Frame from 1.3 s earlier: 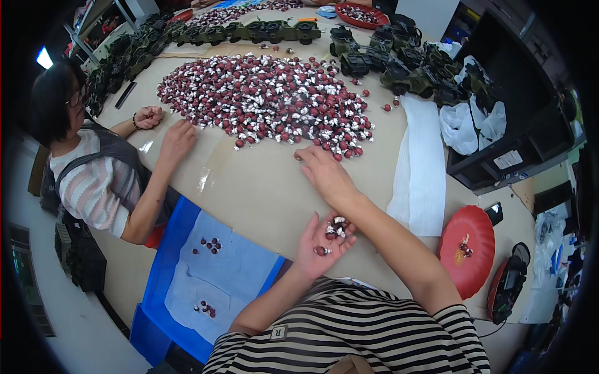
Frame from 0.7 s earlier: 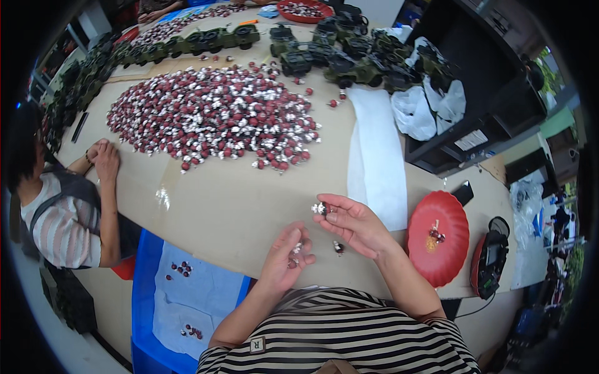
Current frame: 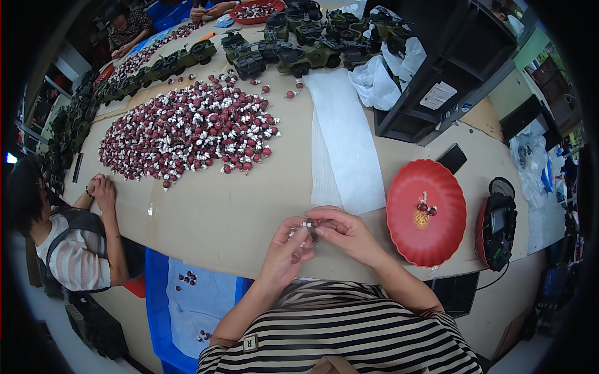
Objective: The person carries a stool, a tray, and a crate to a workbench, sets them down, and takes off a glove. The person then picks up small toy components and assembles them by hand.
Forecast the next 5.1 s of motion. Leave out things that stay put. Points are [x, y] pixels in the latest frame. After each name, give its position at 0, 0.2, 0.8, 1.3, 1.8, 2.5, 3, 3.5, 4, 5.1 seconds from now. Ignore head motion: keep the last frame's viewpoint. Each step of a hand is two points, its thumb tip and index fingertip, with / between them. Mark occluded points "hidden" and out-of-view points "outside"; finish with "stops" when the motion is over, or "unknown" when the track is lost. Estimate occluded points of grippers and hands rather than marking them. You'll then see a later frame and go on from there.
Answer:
handful of red and white toy parts: [298, 247] [299, 248] [303, 254] [307, 253] [297, 234] [299, 232] [304, 231] [299, 232] [297, 232] [302, 238]
small red and white toy figure: [311, 224] [312, 226] [314, 221] [318, 222] [418, 220] [410, 221] stops
small red and white toy figure: hidden hidden [327, 223] [332, 223] [324, 224] [312, 227] [319, 225] [322, 222] [321, 224] [309, 220]
left hand: [301, 230]/[303, 223] [302, 231]/[304, 223] [303, 229]/[311, 237] [306, 229]/[316, 238] [280, 212]/[303, 201] [282, 214]/[300, 207] [306, 220]/[316, 216] [307, 223]/[313, 217] [308, 225]/[316, 218] [297, 224]/[305, 209]
right hand: [320, 232]/[309, 215] [321, 233]/[311, 217] [316, 232]/[307, 211] [319, 231]/[312, 214] [421, 226]/[421, 212] [312, 241]/[312, 221] [316, 237]/[322, 219] [331, 225]/[319, 215] [332, 226]/[315, 220] [321, 222]/[310, 216]

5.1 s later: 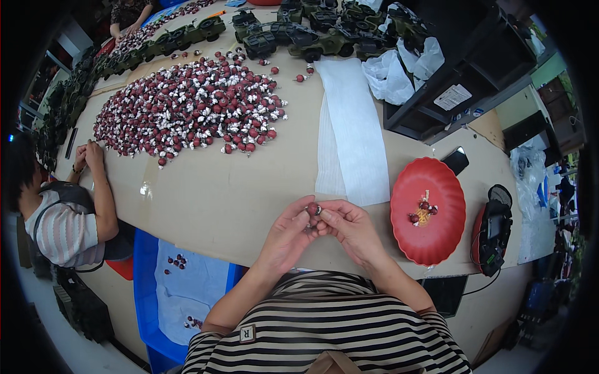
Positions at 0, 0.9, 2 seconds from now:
handful of red and white toy parts: [305, 227] [295, 220] [298, 224]
left hand: [301, 213]/[311, 198] [306, 215]/[311, 201] [313, 219]/[317, 210]
right hand: [326, 212]/[315, 205] [324, 215]/[312, 210] [332, 219]/[320, 226]

